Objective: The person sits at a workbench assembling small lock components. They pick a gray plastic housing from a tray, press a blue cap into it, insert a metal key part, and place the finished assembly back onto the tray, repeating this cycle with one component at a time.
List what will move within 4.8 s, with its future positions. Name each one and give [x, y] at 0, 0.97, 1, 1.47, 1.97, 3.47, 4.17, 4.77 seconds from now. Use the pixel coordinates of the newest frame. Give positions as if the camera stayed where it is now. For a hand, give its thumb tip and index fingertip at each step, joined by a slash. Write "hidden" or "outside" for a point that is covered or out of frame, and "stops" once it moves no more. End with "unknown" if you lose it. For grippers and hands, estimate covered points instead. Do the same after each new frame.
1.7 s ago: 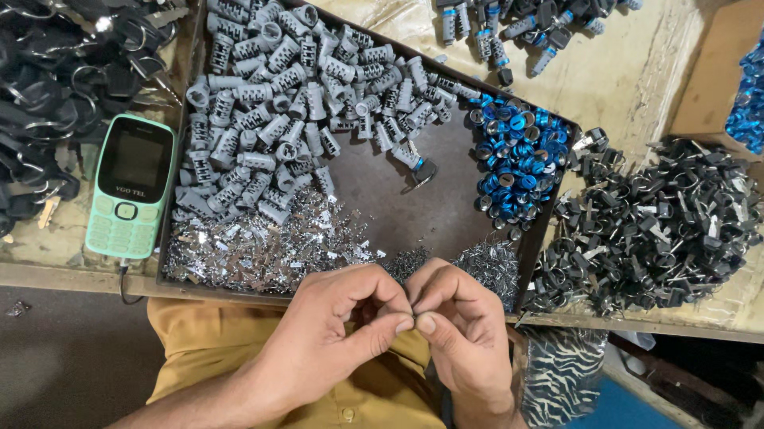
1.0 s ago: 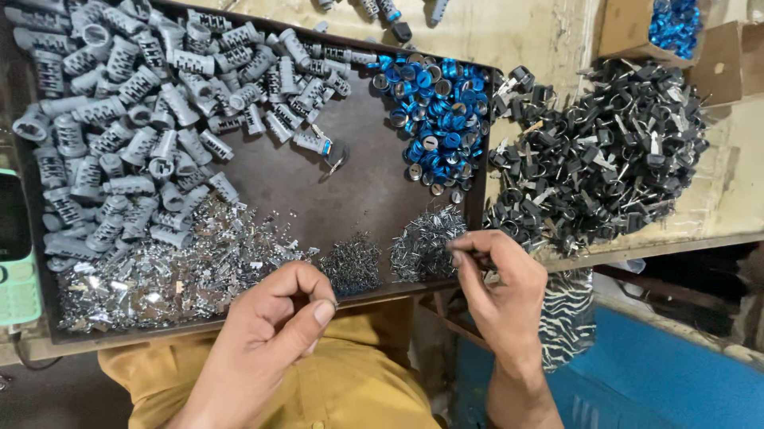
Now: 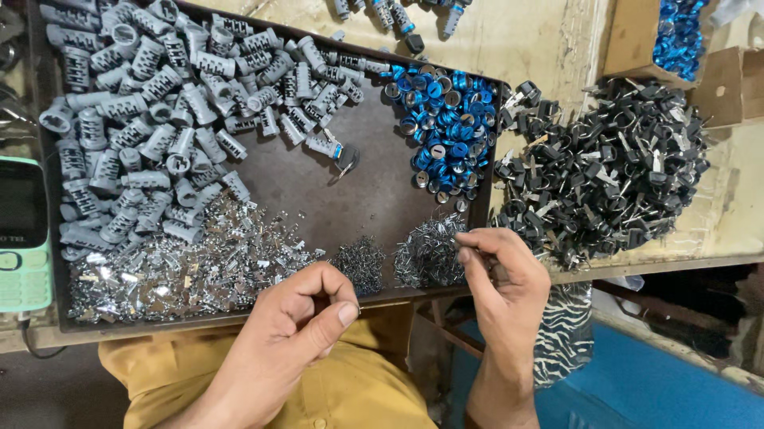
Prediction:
tiny metal shutter piece: [358, 309] [356, 307] [356, 307] [358, 305] [357, 305] [355, 295] [358, 297] [315, 284]
left hand: [351, 310]/[345, 315] [349, 308]/[343, 313] [348, 308]/[344, 313] [349, 307]/[344, 312] [350, 307]/[345, 312] [339, 291]/[347, 303] [347, 300]/[343, 307] [308, 287]/[304, 295]
right hand: [464, 249]/[461, 236] [469, 253]/[465, 232] [468, 253]/[466, 232] [472, 249]/[469, 240] [474, 249]/[471, 238] [364, 299]/[371, 293] [363, 306]/[380, 293] [250, 162]/[233, 126]

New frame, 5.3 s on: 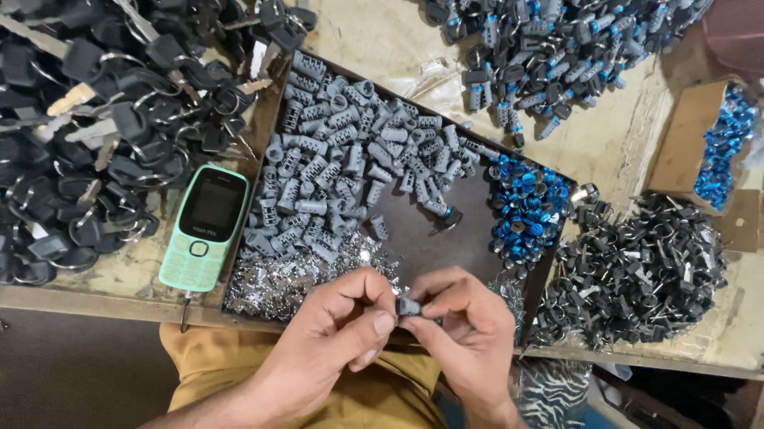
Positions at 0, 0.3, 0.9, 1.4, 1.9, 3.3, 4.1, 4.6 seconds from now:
gray plastic lock housing: [408, 307] [417, 328] [415, 346] [413, 335] hidden hidden [411, 343] [387, 315]
blue metal cap: hidden hidden hidden hidden hidden hidden [417, 342] [395, 316]
tiny metal shutter piece: [396, 318] [408, 336] hidden hidden hidden hidden hidden hidden
left hand: [389, 318]/[383, 326] [401, 336]/[393, 340] [403, 351]/[384, 348] [395, 332]/[392, 339] [382, 335]/[382, 330] [400, 352]/[398, 344] [409, 345]/[403, 329] [389, 323]/[393, 308]
right hand: [411, 317]/[429, 300] [422, 333]/[418, 312] [430, 350]/[418, 320] [426, 340]/[422, 313] [431, 312]/[448, 290] [490, 281]/[497, 271] [416, 364]/[422, 330] [443, 282]/[472, 239]

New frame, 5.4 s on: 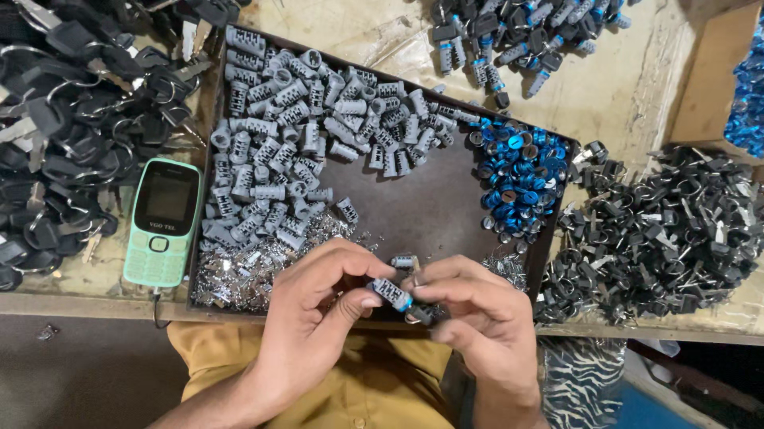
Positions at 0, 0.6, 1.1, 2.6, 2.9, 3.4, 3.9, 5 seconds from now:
gray plastic lock housing: [384, 291] [383, 312] hidden hidden hidden hidden hidden hidden
blue metal cap: [403, 303] [388, 315] hidden hidden hidden hidden hidden hidden
lock cylinder with black keys: [420, 312] [399, 326] [409, 313] hidden hidden hidden hidden hidden
tiny metal shutter piece: hidden hidden hidden hidden hidden [408, 323] [426, 325] [396, 326]
left hand: [378, 290]/[382, 276] [361, 315]/[390, 293] [383, 316]/[401, 298] [374, 332]/[363, 330] [371, 326]/[358, 326] [400, 323]/[389, 326] [415, 323]/[409, 327] [390, 327]/[387, 328]
right hand: [436, 323]/[427, 294] [405, 334]/[413, 310] [419, 312]/[430, 298] [445, 276]/[452, 257] [452, 262]/[452, 246] [439, 314]/[440, 307] [436, 328]/[434, 321] [522, 299]/[525, 294]

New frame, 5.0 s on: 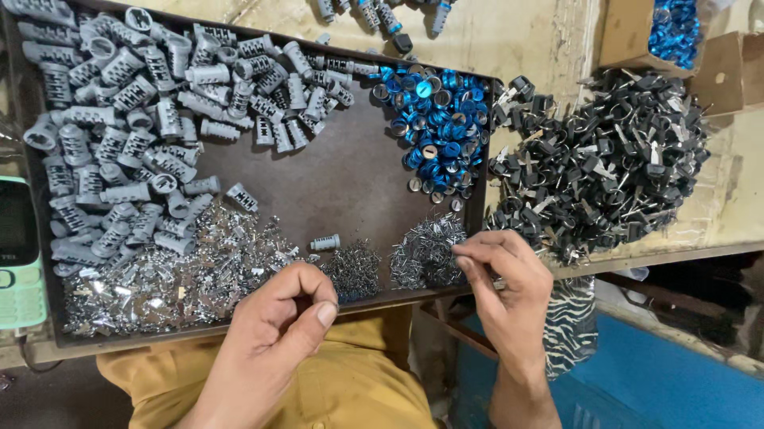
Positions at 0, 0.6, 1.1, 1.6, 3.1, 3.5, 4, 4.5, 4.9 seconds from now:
gray plastic lock housing: [325, 243] [325, 243] [325, 243] [325, 243] [364, 305] [359, 309] [349, 313] [355, 309] [359, 307]
tiny metal shutter piece: [337, 310] [367, 302] [367, 303] [356, 297] [351, 309] [349, 310] hidden hidden hidden
left hand: [330, 312]/[327, 314] [356, 298]/[356, 308] [357, 305]/[353, 311] [349, 302]/[341, 306] [344, 311]/[336, 316] [345, 315]/[334, 316] [344, 320]/[319, 317] [348, 315]/[327, 313] [345, 313]/[333, 310]
right hand: [468, 256]/[470, 250] [371, 305]/[383, 299] [368, 307]/[382, 300] [367, 305]/[375, 295] [366, 301]/[372, 282] [366, 309]/[370, 290] [366, 311]/[371, 307] [364, 306]/[378, 299] [360, 308]/[376, 295]

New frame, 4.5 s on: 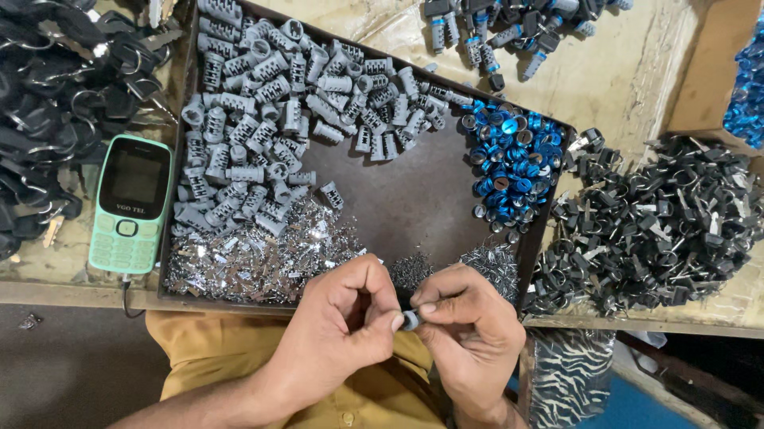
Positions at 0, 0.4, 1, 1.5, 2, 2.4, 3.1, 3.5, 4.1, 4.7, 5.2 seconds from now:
gray plastic lock housing: [409, 319] [414, 319] [412, 314] [414, 314] [416, 314] [417, 314] [373, 306] [377, 301] [386, 302] [391, 307] [403, 322]
blue metal cap: hidden hidden hidden hidden [455, 276] [422, 314] [382, 308] [385, 302] [394, 305] [406, 308] [416, 323]
pair of black-headed keys: hidden hidden hidden hidden hidden hidden [573, 276] [663, 272] [423, 315] [424, 307] [428, 321]
left hand: [399, 324]/[380, 318] [397, 321]/[386, 316] [398, 323]/[390, 322] [393, 327]/[396, 318] [393, 326]/[390, 312] [404, 329]/[400, 322] [370, 317]/[380, 299] [375, 308]/[380, 295] [385, 303]/[394, 287] [387, 316]/[399, 294] [400, 320]/[409, 298]
right hand: [414, 318]/[432, 314] [411, 320]/[430, 310] [416, 310]/[430, 309] [393, 321]/[418, 308] [461, 273]/[460, 261] [416, 323]/[418, 301] [540, 288]/[563, 256] [635, 276]/[654, 269] [412, 325]/[425, 309] [415, 318]/[415, 264] [431, 324]/[412, 299]

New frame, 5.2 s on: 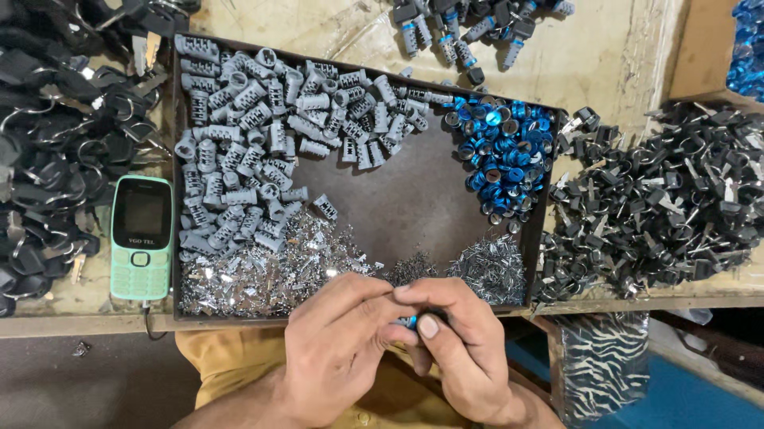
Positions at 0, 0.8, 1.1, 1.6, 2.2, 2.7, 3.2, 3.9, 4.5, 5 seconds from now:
gray plastic lock housing: [400, 322] [404, 337] [375, 311] [383, 261] [392, 204] [390, 186] stops
blue metal cap: [412, 322] [411, 342] [387, 318] [399, 347] [400, 197] [398, 179] stops
pair of black-headed keys: [431, 318] [436, 338] [418, 332] [419, 265] [420, 193] [419, 164] stops
left hand: [403, 320]/[407, 297] [395, 331]/[413, 335] [381, 319]/[386, 309] [394, 351]/[394, 325] [292, 298]/[259, 280] [263, 298]/[223, 276] [248, 279]/[214, 256] [217, 276]/[178, 256] [228, 276]/[206, 267] [254, 282]/[240, 279]
right hand: [437, 320]/[416, 298] [384, 367]/[416, 320] [426, 336]/[414, 281] [385, 360]/[389, 273] [433, 218]/[439, 189] [549, 290]/[569, 252] [543, 288]/[555, 237] [584, 272]/[586, 208] [566, 255]/[583, 218] [373, 225]/[370, 213]

